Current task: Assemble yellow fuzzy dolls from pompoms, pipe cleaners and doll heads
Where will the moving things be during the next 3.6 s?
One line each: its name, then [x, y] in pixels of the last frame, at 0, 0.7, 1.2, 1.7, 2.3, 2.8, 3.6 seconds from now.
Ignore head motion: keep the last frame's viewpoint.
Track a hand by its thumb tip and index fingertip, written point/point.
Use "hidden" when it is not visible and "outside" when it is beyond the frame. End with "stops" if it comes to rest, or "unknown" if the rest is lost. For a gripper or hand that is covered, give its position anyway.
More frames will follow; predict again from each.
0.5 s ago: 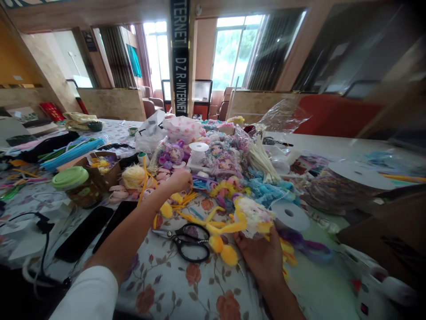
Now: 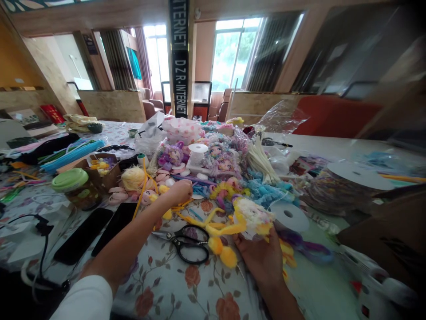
left hand: [189, 195]/[189, 198] [181, 181]/[182, 182] [178, 187]/[179, 189] unknown

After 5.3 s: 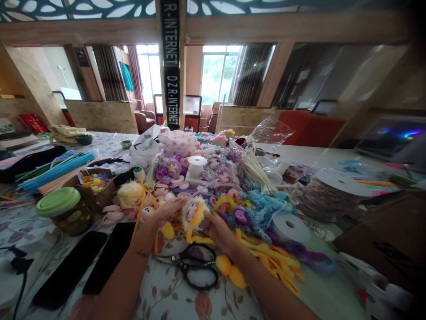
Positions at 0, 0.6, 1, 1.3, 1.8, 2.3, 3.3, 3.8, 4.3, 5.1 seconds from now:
yellow fuzzy doll with pale head: [194, 216] [190, 223] [186, 226] stops
lilac pipe cleaner: hidden [196, 182] [187, 173] [233, 211] [244, 231] [256, 221] [250, 263] [253, 262] [259, 275] [257, 274]
yellow pompom: [224, 264] [224, 264] [224, 264] [224, 264] [224, 264] [215, 265] [198, 266] [202, 270] [212, 267] [211, 272]
left hand: [187, 198]/[187, 205] [189, 197]/[187, 202] [183, 190]/[181, 193] [218, 220]/[215, 231] [219, 233]/[219, 241] [221, 223]/[218, 226] [208, 247]/[204, 246] [210, 249]/[212, 248] [210, 250]/[209, 250] [216, 262]/[214, 251]
right hand: [204, 210]/[200, 208] [202, 225]/[202, 215] [222, 227]/[220, 222] [238, 243]/[235, 231] [252, 237]/[250, 234] [219, 266]/[216, 267] [208, 265]/[205, 270] [213, 264]/[211, 269] [219, 257]/[214, 258] [217, 256]/[214, 258]

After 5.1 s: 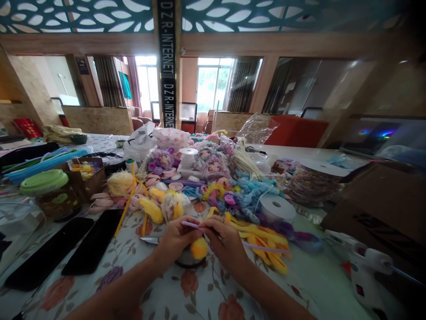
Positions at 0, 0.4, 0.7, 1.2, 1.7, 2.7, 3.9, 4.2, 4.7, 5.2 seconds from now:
lilac pipe cleaner: [243, 244] [243, 246] [244, 246] [245, 247] [243, 248] [245, 249] [243, 248] [244, 250] [246, 257] [251, 241]
yellow pompom: [199, 249] [196, 247] [195, 248] [195, 245] [197, 247] [187, 244] [191, 248] [193, 248] [195, 245] [187, 246]
left hand: [202, 232]/[201, 225] [201, 228]/[201, 227] [201, 228]/[200, 230] [202, 230]/[201, 230] [199, 231]/[198, 232] [196, 224]/[195, 224] [200, 227]/[198, 227] [200, 228]/[200, 229] [196, 228]/[197, 229] [195, 225]/[192, 229]
right hand: [203, 227]/[200, 229] [204, 226]/[202, 229] [204, 228]/[200, 229] [203, 228]/[201, 234] [202, 229]/[202, 237] [204, 230]/[200, 226] [202, 229]/[200, 230] [203, 228]/[201, 232] [200, 226]/[200, 232] [202, 234]/[194, 230]

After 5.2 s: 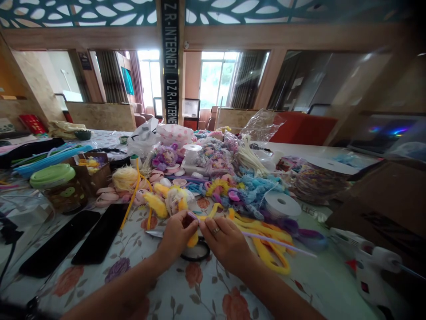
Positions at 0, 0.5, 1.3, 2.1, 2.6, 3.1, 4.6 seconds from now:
lilac pipe cleaner: [256, 236] [188, 182] [254, 197] [241, 199] [245, 264] [272, 194] [238, 208]
yellow pompom: [192, 240] [189, 243] hidden [201, 249] [193, 239] [195, 247] [200, 245]
left hand: [200, 220]/[197, 224] [205, 226]/[203, 228] [203, 231]/[208, 234] [206, 231]/[206, 231] [200, 217]/[198, 222] [203, 227]/[201, 232] [203, 223]/[202, 224]
right hand: [207, 228]/[199, 225] [210, 230]/[205, 229] [206, 224]/[212, 233] [206, 223]/[210, 224] [205, 226]/[200, 225] [206, 222]/[207, 226] [204, 220]/[207, 226]

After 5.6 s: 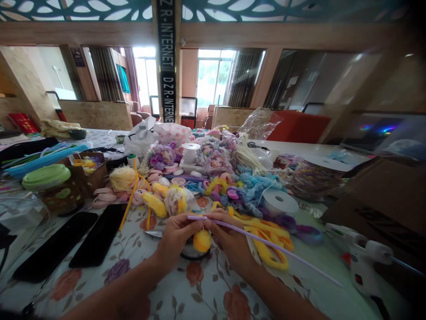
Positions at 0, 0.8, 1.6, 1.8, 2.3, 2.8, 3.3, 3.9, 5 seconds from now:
lilac pipe cleaner: [262, 240] [292, 229] [295, 252] [283, 257] [285, 228] [286, 230] [280, 246] [263, 221] [266, 214]
yellow pompom: [202, 241] [193, 238] [201, 237] [199, 235] [198, 239] [198, 233] [191, 234] [193, 233] [200, 235]
left hand: [204, 222]/[206, 220] [199, 221]/[195, 227] [200, 216]/[201, 220] [203, 221]/[201, 223] [200, 219]/[198, 226] [204, 219]/[200, 222] [201, 219]/[196, 225] [203, 219]/[201, 222] [204, 217]/[200, 221]
right hand: [207, 219]/[204, 219] [201, 226]/[202, 231] [205, 219]/[204, 226] [204, 221]/[204, 227] [203, 222]/[206, 228] [204, 220]/[204, 223] [203, 221]/[203, 225] [207, 216]/[205, 222] [208, 216]/[209, 224]

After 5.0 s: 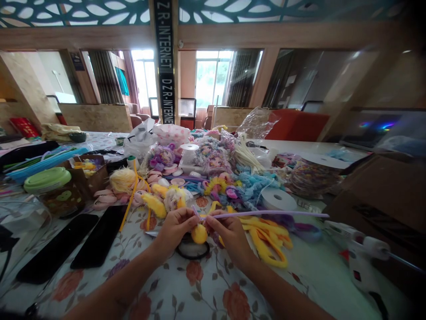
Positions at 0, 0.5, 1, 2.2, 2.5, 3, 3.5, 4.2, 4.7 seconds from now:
lilac pipe cleaner: [263, 212] [283, 237] [240, 265] [219, 185] [229, 196] [268, 256] [258, 198] [248, 202] [247, 207]
yellow pompom: [199, 234] [200, 237] [196, 238] [202, 245] [202, 248] [199, 240] [203, 236] [203, 236] [198, 234]
left hand: [203, 216]/[199, 221] [199, 215]/[195, 221] [200, 220]/[194, 226] [208, 233]/[202, 234] [203, 225]/[202, 228] [201, 218]/[198, 224] [204, 224]/[204, 222] [202, 222]/[202, 217] [203, 221]/[200, 225]
right hand: [207, 215]/[207, 224] [202, 221]/[201, 224] [203, 226]/[198, 230] [205, 224]/[207, 224] [203, 218]/[206, 221] [202, 223]/[203, 228] [205, 220]/[208, 224] [205, 219]/[205, 224] [205, 219]/[204, 223]

